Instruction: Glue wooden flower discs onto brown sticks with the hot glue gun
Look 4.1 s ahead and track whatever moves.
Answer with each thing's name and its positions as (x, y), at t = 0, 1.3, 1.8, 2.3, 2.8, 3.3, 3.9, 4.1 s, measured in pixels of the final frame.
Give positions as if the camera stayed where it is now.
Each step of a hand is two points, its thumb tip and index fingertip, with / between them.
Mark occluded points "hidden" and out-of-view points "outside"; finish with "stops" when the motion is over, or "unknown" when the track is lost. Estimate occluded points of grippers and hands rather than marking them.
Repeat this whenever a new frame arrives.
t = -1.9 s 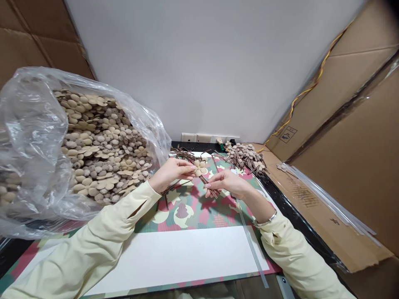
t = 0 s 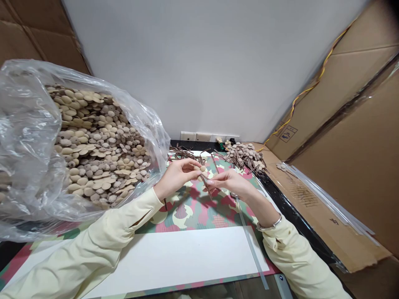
wooden flower with brown stems: (203, 173) (205, 171) (205, 172) (206, 172) (200, 173) (197, 182) (200, 176) (200, 177)
left hand: (204, 172)/(204, 169) (205, 169)/(206, 166) (205, 171)/(206, 167) (206, 172)/(208, 168) (201, 163)/(200, 176) (202, 178)/(203, 181) (201, 170)/(201, 173) (200, 172)/(201, 177)
right hand: (209, 183)/(209, 193) (208, 181)/(209, 188) (210, 183)/(207, 185) (211, 177)/(207, 180) (208, 180)/(203, 177) (203, 183)/(198, 188) (202, 182)/(196, 182) (202, 180)/(198, 180)

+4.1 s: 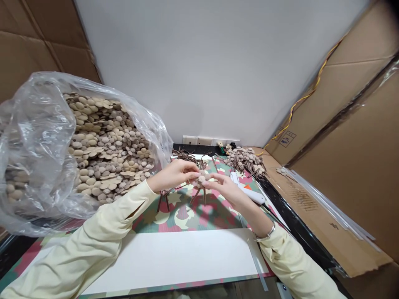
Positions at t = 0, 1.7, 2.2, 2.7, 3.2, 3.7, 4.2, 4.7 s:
white hot glue gun: (246, 191) hidden hidden (232, 189) stops
left hand: (202, 174)/(203, 179) (120, 161)/(128, 159) (128, 161)/(129, 158) (145, 166)/(147, 155) (178, 198)/(180, 179) (179, 204)/(183, 183) (178, 198)/(179, 181) (180, 199)/(182, 185)

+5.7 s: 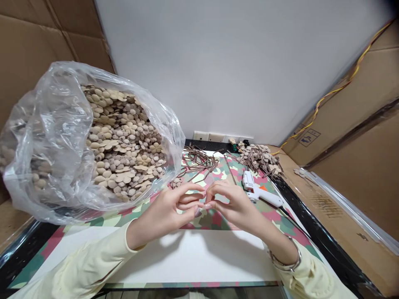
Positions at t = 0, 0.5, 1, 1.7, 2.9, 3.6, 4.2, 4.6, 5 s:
white hot glue gun: (256, 191) (256, 191) (255, 191) hidden (236, 201) stops
left hand: (201, 208)/(207, 194) (150, 164)/(148, 161) (141, 156)/(140, 156) (189, 176)/(190, 180) (193, 183)/(194, 184) (193, 182)/(193, 184) (192, 181)/(193, 181) (192, 180)/(192, 180) (190, 176)/(191, 178)
right hand: (208, 201)/(209, 207) (316, 162)/(320, 164) (264, 202)/(261, 198) unknown

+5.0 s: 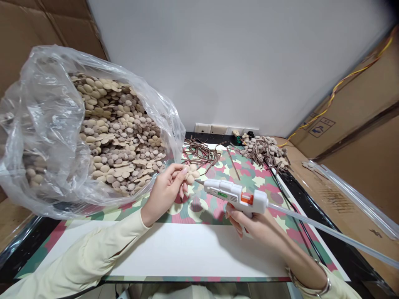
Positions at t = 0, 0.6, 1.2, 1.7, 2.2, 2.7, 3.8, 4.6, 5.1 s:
white hot glue gun: (239, 197) (241, 195) (241, 195) (240, 195) (240, 195) (260, 191) (271, 188) stops
wooden flower disc: (192, 174) (194, 179) (194, 177) (193, 177) (192, 176) (192, 177) (187, 176) (187, 177) (213, 189)
thin brown stick: (233, 164) (233, 164) (233, 164) (233, 164) (233, 164) (233, 164) (233, 164) (227, 155) (226, 177)
left hand: (188, 170)/(190, 172) (192, 175)/(193, 178) (192, 174)/(192, 177) (191, 173)/(192, 177) (190, 172)/(190, 176) (190, 173)/(190, 177) (184, 172)/(187, 174) (185, 173)/(187, 175) (209, 182)/(213, 184)
right hand: (231, 211)/(235, 223) (232, 211)/(235, 222) (232, 211)/(233, 221) (231, 210)/(232, 221) (232, 211)/(233, 221) (248, 201)/(253, 209) (250, 169)/(247, 171) (224, 155)/(225, 154) (222, 188)/(217, 178)

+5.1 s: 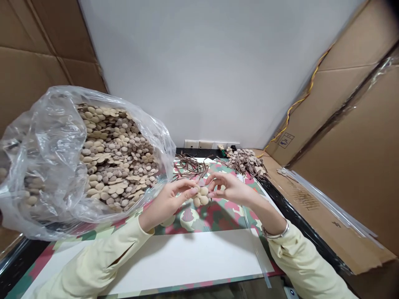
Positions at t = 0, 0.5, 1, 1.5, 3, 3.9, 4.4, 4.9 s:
wooden flower disc: (201, 196) (205, 197) (209, 201) (211, 207) (214, 213) (213, 211) (212, 210) (206, 201)
thin brown stick: (206, 182) (203, 201) (203, 206) (205, 206) (212, 194) (211, 194) (209, 193) (216, 185)
left hand: (197, 189)/(201, 192) (204, 191)/(207, 194) (208, 195)/(211, 197) (209, 200)/(214, 204) (212, 207)/(215, 213) (211, 206)/(215, 210) (210, 204)/(214, 209) (202, 196)/(205, 198)
right hand: (210, 195)/(205, 187) (206, 193)/(204, 194) (206, 196)/(201, 192) (203, 194)/(202, 198) (211, 193)/(209, 193) (207, 193)/(205, 194) (207, 190)/(208, 191) (216, 180)/(218, 182)

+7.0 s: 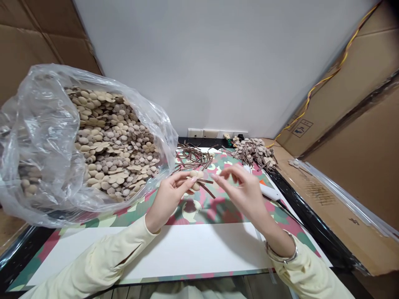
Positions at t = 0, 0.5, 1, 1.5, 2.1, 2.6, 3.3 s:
thin brown stick: (206, 185) (204, 183) (204, 183) (203, 186) (202, 194) (202, 196) (198, 199)
left hand: (197, 178)/(198, 176) (196, 178)/(197, 173) (196, 179)/(196, 175) (196, 179)/(197, 175) (197, 179)/(199, 177) (199, 181)/(200, 185) (196, 180)/(202, 184)
right hand: (213, 179)/(217, 184) (203, 191)/(216, 201) (205, 193)/(215, 199) (207, 181)/(205, 181) (203, 185)/(202, 193) (203, 186)/(201, 193) (204, 189)/(201, 195)

